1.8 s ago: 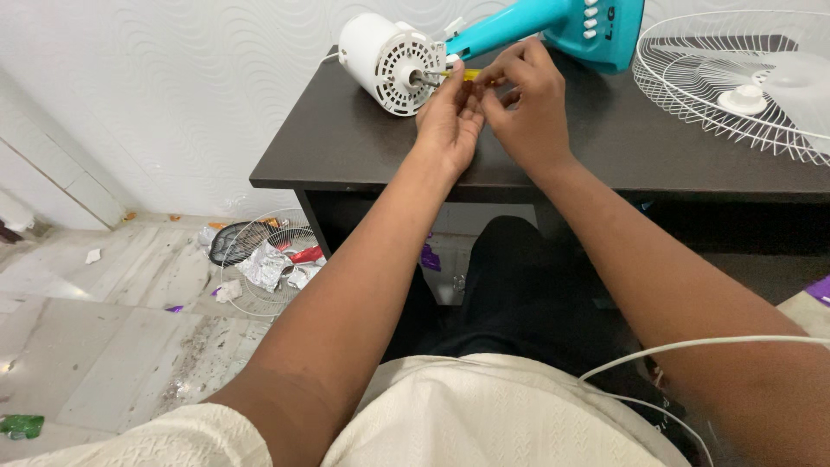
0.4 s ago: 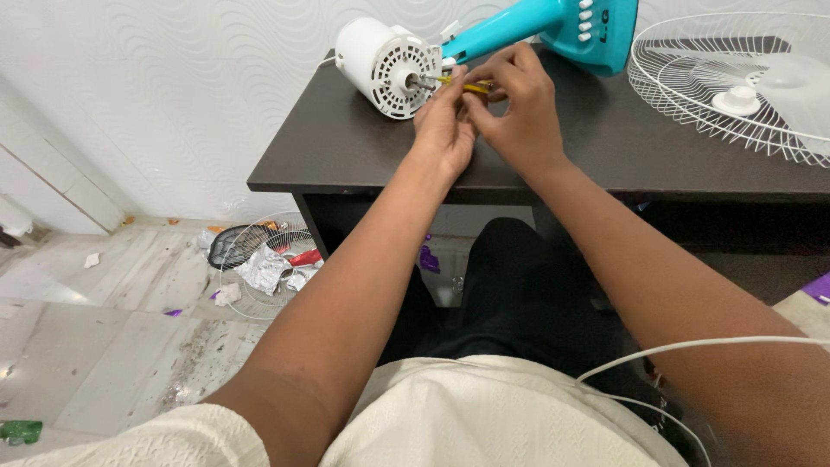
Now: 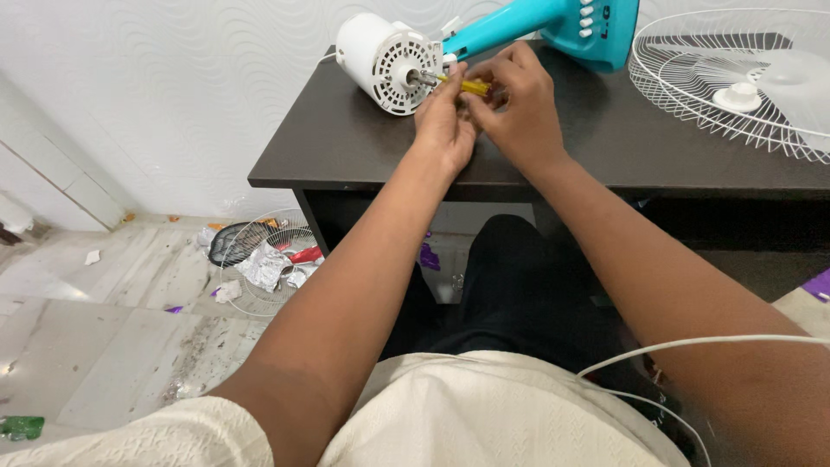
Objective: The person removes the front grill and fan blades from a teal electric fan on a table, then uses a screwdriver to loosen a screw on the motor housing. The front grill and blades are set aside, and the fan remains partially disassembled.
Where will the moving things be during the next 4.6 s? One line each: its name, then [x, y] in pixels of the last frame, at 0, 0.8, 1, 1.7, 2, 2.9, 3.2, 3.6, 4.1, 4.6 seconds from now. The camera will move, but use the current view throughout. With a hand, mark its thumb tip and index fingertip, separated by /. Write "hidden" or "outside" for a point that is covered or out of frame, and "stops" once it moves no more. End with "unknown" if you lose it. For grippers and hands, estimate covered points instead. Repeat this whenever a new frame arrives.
yellow screwdriver: [464, 86] [461, 78] [466, 77] [465, 73] [468, 73] [467, 75] [468, 72] [469, 77] [490, 45] [441, 60]
left hand: [454, 74]/[464, 66] [451, 73]/[460, 67] [453, 71]/[461, 67] [455, 67]/[461, 70] [457, 68]/[462, 71] [455, 71]/[462, 69] [457, 70]/[463, 70] [461, 69]/[470, 71] [474, 72]/[477, 80] [435, 93]/[426, 80]
right hand: [467, 95]/[478, 74] [475, 73]/[485, 75] [476, 84]/[484, 69] [477, 75]/[483, 65] [480, 72]/[488, 63] [481, 75]/[489, 64] [480, 79]/[486, 62] [481, 81]/[484, 66] [509, 1]/[508, 17] [427, 72]/[434, 62]

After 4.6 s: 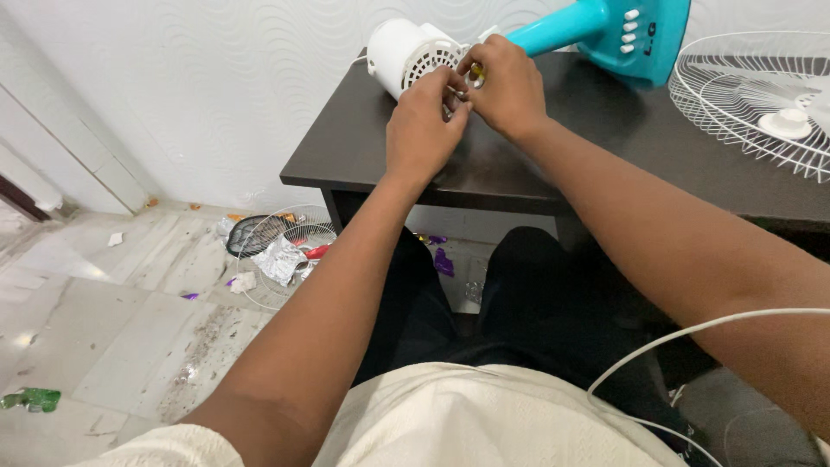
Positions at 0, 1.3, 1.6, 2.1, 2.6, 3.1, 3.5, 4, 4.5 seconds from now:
yellow screwdriver: [475, 71] [478, 81] [480, 79] [482, 80] [484, 77] [550, 86] [582, 93] [574, 97] [572, 96]
small metal screw: [458, 92] [461, 92] [462, 91] [463, 91] [465, 91] hidden hidden hidden [534, 90]
left hand: [467, 106]/[459, 92] [465, 115]/[465, 90] [466, 115]/[465, 90] [465, 115]/[465, 93] [466, 116]/[467, 91] [527, 105]/[528, 89] [542, 105]/[545, 83] [546, 97]/[538, 103] [533, 89]/[532, 104]
right hand: [459, 83]/[467, 73] [467, 89]/[470, 74] [465, 91]/[471, 75] [468, 87]/[470, 75] [464, 89]/[478, 75] [524, 95]/[538, 86] [557, 92]/[561, 85] [549, 99]/[554, 89] [543, 99]/[543, 90]

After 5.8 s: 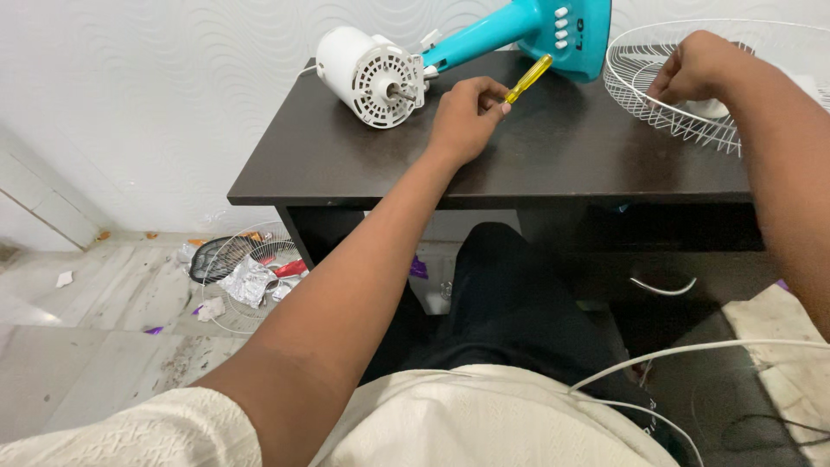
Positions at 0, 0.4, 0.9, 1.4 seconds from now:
right hand: [660, 105]/[654, 94] [660, 106]/[654, 94] [658, 106]/[656, 96] [572, 72]/[560, 41]

